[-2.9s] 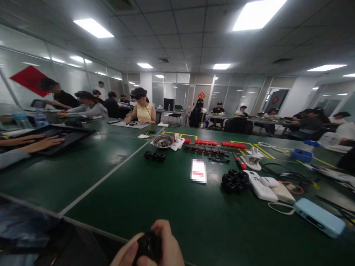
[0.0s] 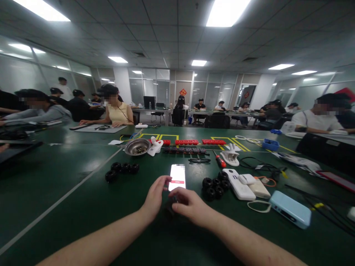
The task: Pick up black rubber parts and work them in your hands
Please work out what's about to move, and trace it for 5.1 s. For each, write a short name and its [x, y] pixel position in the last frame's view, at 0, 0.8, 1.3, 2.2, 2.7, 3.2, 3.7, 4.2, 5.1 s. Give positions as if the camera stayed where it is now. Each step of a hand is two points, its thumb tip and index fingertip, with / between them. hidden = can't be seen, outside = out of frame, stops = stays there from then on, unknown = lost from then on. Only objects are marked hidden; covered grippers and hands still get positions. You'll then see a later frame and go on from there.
left hand: [164, 178]/[172, 180] [170, 188]/[174, 199] [171, 185]/[174, 198] [173, 191]/[177, 198] [170, 189]/[176, 198] [179, 197]/[179, 200] [178, 196]/[178, 199] [178, 193]/[178, 197] [174, 188]/[176, 195]
right hand: [172, 209]/[171, 201] [170, 205]/[173, 199] [169, 207]/[169, 196] [173, 211]/[176, 195] [178, 201]/[177, 191] [179, 202]/[178, 189] [180, 201]/[180, 186] [179, 206]/[180, 183] [181, 202]/[176, 189]

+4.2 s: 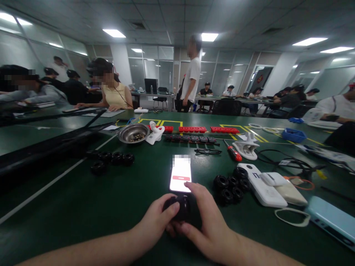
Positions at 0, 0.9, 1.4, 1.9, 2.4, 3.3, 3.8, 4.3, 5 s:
left hand: [182, 202]/[182, 202] [177, 193]/[179, 199] [178, 191]/[182, 201] [177, 192]/[181, 198] [177, 191]/[181, 197] [174, 191]/[177, 193] [176, 191]/[177, 190] [177, 202]/[175, 188] [175, 192]/[179, 196]
right hand: [185, 223]/[187, 187] [188, 216]/[181, 197] [186, 221]/[175, 206] [184, 223]/[175, 201] [188, 218]/[176, 201] [185, 218]/[177, 200] [184, 213]/[180, 198] [184, 213]/[182, 192] [186, 220]/[178, 198]

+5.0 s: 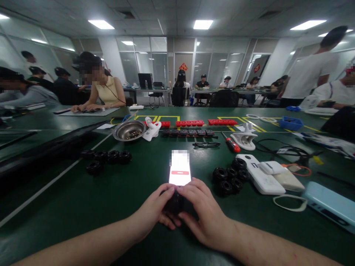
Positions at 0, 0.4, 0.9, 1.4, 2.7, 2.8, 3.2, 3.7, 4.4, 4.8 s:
left hand: [174, 187]/[178, 190] [174, 193]/[175, 186] [177, 195]/[176, 187] [177, 200]/[174, 186] [179, 194]/[178, 191] [178, 195]/[177, 190] [176, 190]/[176, 186] [178, 195]/[177, 188] [177, 191]/[176, 188] [176, 192]/[176, 186]
right hand: [185, 214]/[177, 193] [183, 212]/[176, 195] [182, 213]/[177, 195] [179, 212]/[177, 192] [179, 216]/[178, 194] [177, 218]/[178, 190] [181, 213]/[177, 192] [177, 220]/[176, 197] [183, 213]/[176, 192] [180, 213]/[177, 192]

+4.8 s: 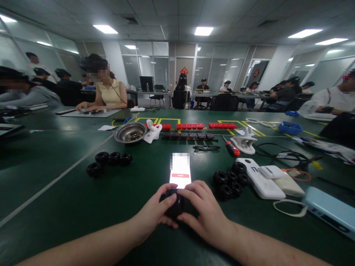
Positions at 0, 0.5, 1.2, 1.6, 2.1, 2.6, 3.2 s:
right hand: [180, 216]/[177, 195] [181, 215]/[177, 194] [183, 209]/[179, 192] [182, 225]/[176, 194] [183, 213]/[177, 190] [185, 211]/[180, 192] [183, 213]/[180, 188]

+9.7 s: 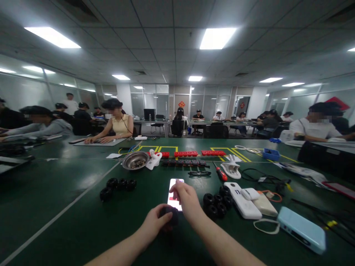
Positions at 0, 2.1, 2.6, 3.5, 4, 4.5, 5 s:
black rubber toy wheel: [170, 216] [172, 232] [172, 236] [173, 241] [172, 234] [173, 235] [174, 237]
left hand: [174, 209]/[173, 207] [171, 235]/[179, 223] [172, 243]/[177, 226] [174, 251]/[180, 232] [171, 239]/[175, 222] [173, 241]/[177, 223] [174, 249]/[179, 225]

